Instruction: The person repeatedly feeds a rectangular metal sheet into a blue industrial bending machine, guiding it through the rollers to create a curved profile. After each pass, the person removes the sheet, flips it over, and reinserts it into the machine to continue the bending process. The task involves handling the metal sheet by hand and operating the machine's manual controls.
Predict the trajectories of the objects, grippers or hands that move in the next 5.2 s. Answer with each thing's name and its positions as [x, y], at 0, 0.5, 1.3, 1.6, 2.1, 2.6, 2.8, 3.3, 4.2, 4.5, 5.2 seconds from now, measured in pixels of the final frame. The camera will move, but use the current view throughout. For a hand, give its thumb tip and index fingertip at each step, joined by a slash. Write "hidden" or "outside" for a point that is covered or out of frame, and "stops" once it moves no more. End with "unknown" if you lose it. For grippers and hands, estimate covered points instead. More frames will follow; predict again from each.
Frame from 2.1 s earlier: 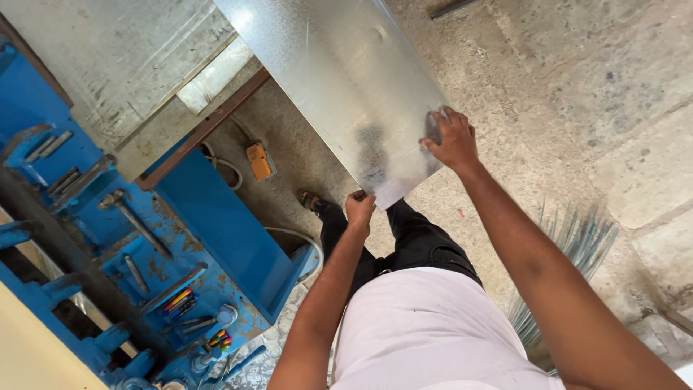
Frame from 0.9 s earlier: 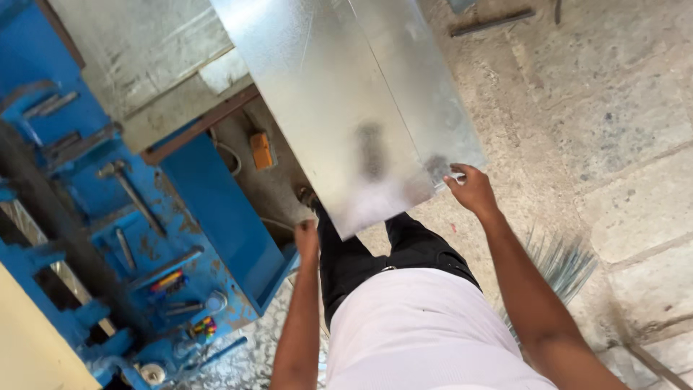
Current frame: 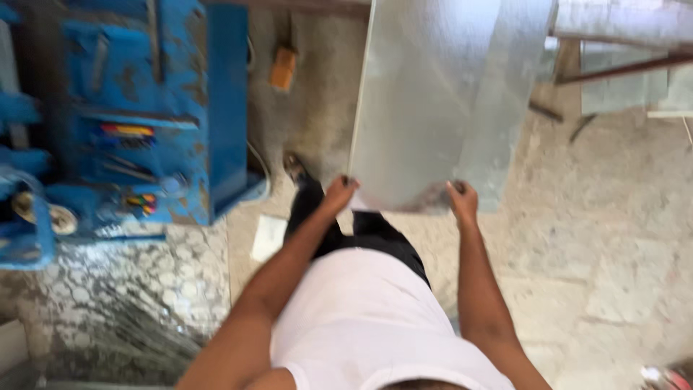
long rectangular galvanized metal sheet: [428, 87] [371, 13] outside outside outside outside [72, 17] [45, 39] [27, 13] outside outside
left hand: [361, 180]/[353, 180] [282, 144]/[284, 152] [218, 133]/[211, 144] [237, 132]/[250, 137] [168, 167]/[180, 169] [93, 162]/[104, 162] [83, 156]/[94, 157] [79, 157]/[91, 162] [32, 139]/[37, 148] [36, 141]/[43, 150] [39, 146]/[48, 156]
right hand: [447, 179]/[454, 178] [381, 169]/[389, 171] [280, 104]/[286, 110] [233, 105]/[246, 112] [201, 109]/[210, 118] [150, 69]/[159, 71] [99, 42]/[108, 40] [92, 70]/[48, 47] [80, 43]/[59, 29] [73, 43]/[51, 27] [75, 45]/[43, 32]

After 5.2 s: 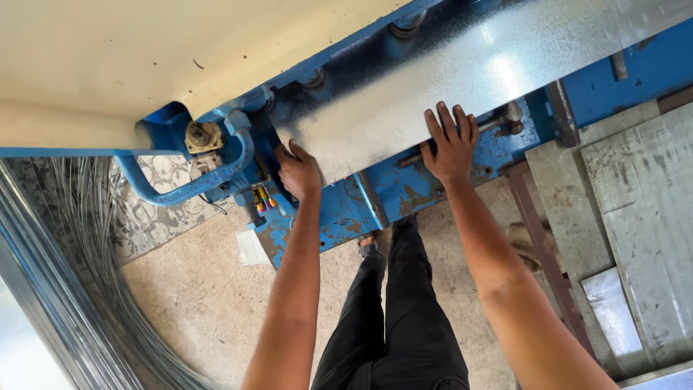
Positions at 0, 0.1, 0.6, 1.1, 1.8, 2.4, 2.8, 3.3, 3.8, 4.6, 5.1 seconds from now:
long rectangular galvanized metal sheet: [476, 67] [478, 73] [481, 70] [551, 38] [582, 38] [532, 24] [513, 32] [495, 40] [480, 41] [466, 38] [464, 36]
left hand: [293, 142]/[284, 144] [292, 145]/[283, 147] [292, 153]/[286, 159] [310, 146]/[302, 154] [329, 137]/[318, 145] [400, 149]/[388, 122] [398, 140]/[408, 123] [398, 124]/[404, 109] [391, 115]/[396, 104] [386, 113]/[392, 103] [385, 110]/[390, 100]
right hand: [425, 138]/[427, 112] [425, 138]/[426, 112] [422, 138]/[423, 113] [438, 140]/[442, 112] [457, 137]/[466, 108] [451, 120]/[462, 91] [449, 117]/[465, 86] [445, 105]/[462, 77] [436, 101]/[458, 74] [432, 98]/[453, 70] [430, 95]/[451, 67]

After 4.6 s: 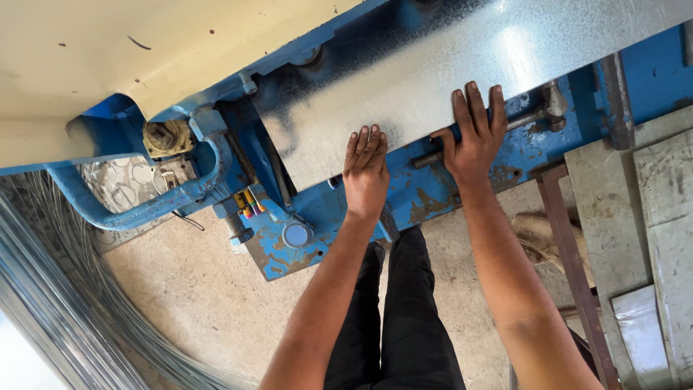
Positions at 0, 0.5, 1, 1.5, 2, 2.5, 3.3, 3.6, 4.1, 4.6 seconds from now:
long rectangular galvanized metal sheet: [471, 56] [468, 53] [513, 45] [595, 49] [615, 88] [607, 150] [597, 169] [575, 185] [600, 244] outside
left hand: [377, 146]/[383, 134] [376, 142]/[381, 130] [385, 159]/[390, 140] [414, 201]/[408, 169] [414, 232]/[410, 202] [408, 285]/[402, 255] [406, 285]/[402, 263] [401, 272]/[399, 259] [404, 334]/[405, 324] outside
right hand: [432, 127]/[456, 93] [429, 124]/[453, 90] [441, 132]/[464, 98] [460, 167]/[485, 133] [461, 203]/[486, 168] [452, 256]/[474, 221] [448, 268]/[474, 233] [446, 277]/[469, 243] outside outside

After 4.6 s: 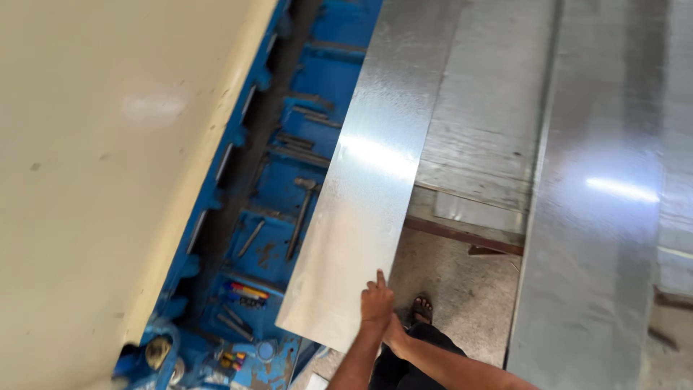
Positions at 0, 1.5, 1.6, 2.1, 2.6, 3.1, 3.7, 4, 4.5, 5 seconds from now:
long rectangular galvanized metal sheet: [379, 152] [641, 235] [647, 244] [618, 263] [617, 277] [571, 252] [486, 235] [467, 226] [439, 240] [487, 225]
left hand: [384, 298]/[382, 294] outside/[519, 384] outside outside outside [491, 366]/[478, 367] [393, 329]/[389, 339] [375, 317]/[371, 327] [374, 323]/[364, 311] outside/[487, 380]
right hand: [368, 321]/[366, 314] outside outside outside outside outside outside outside outside/[439, 386] outside

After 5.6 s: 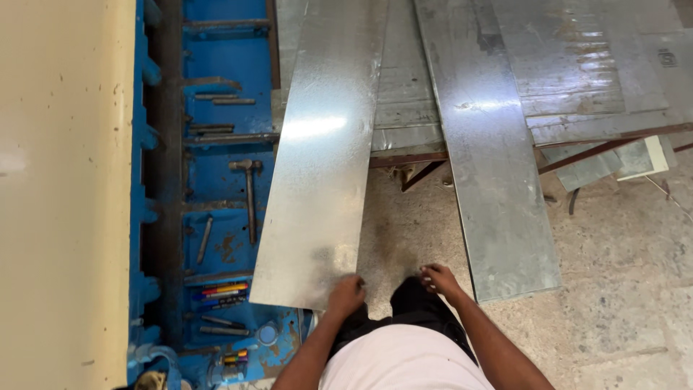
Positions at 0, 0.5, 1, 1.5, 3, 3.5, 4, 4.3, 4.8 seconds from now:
long rectangular galvanized metal sheet: [327, 130] [296, 125] [264, 138] [254, 155] [148, 198] [161, 165] [103, 172] [80, 176] [58, 198]
left hand: [363, 288]/[360, 282] [271, 302]/[265, 305] [263, 329]/[266, 333] [251, 325]/[254, 329] outside/[186, 384] [223, 336]/[224, 338] [141, 333]/[146, 335] [94, 342]/[99, 338] [81, 351]/[84, 353]
right hand: [419, 265]/[415, 265] [360, 224]/[357, 226] [308, 189]/[310, 193] [290, 186]/[293, 188] [218, 118]/[222, 110] [246, 187]/[257, 196] [179, 244]/[177, 236] [121, 249]/[132, 244] [108, 251]/[76, 238]

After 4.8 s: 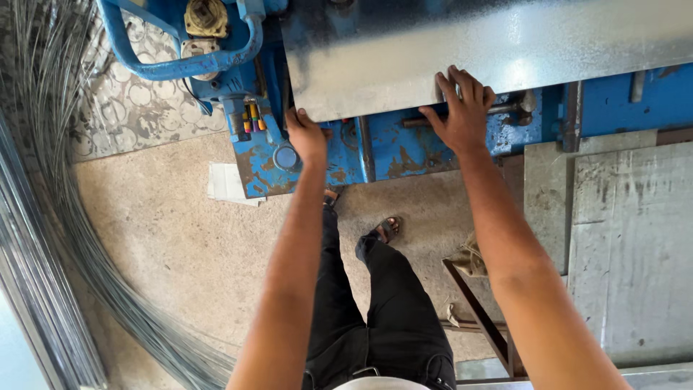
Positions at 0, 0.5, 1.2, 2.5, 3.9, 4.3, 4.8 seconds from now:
long rectangular galvanized metal sheet: [493, 43] [510, 43] [518, 36] [520, 41] [520, 42] [501, 49] [484, 52]
left hand: [303, 108]/[299, 106] [365, 123]/[363, 88] [348, 131]/[344, 96] [345, 138]/[337, 109] [356, 147]/[347, 117] stops
right hand: [420, 110]/[439, 77] [427, 120]/[432, 86] [414, 125]/[415, 90] [407, 128]/[406, 91] [410, 140]/[412, 104] stops

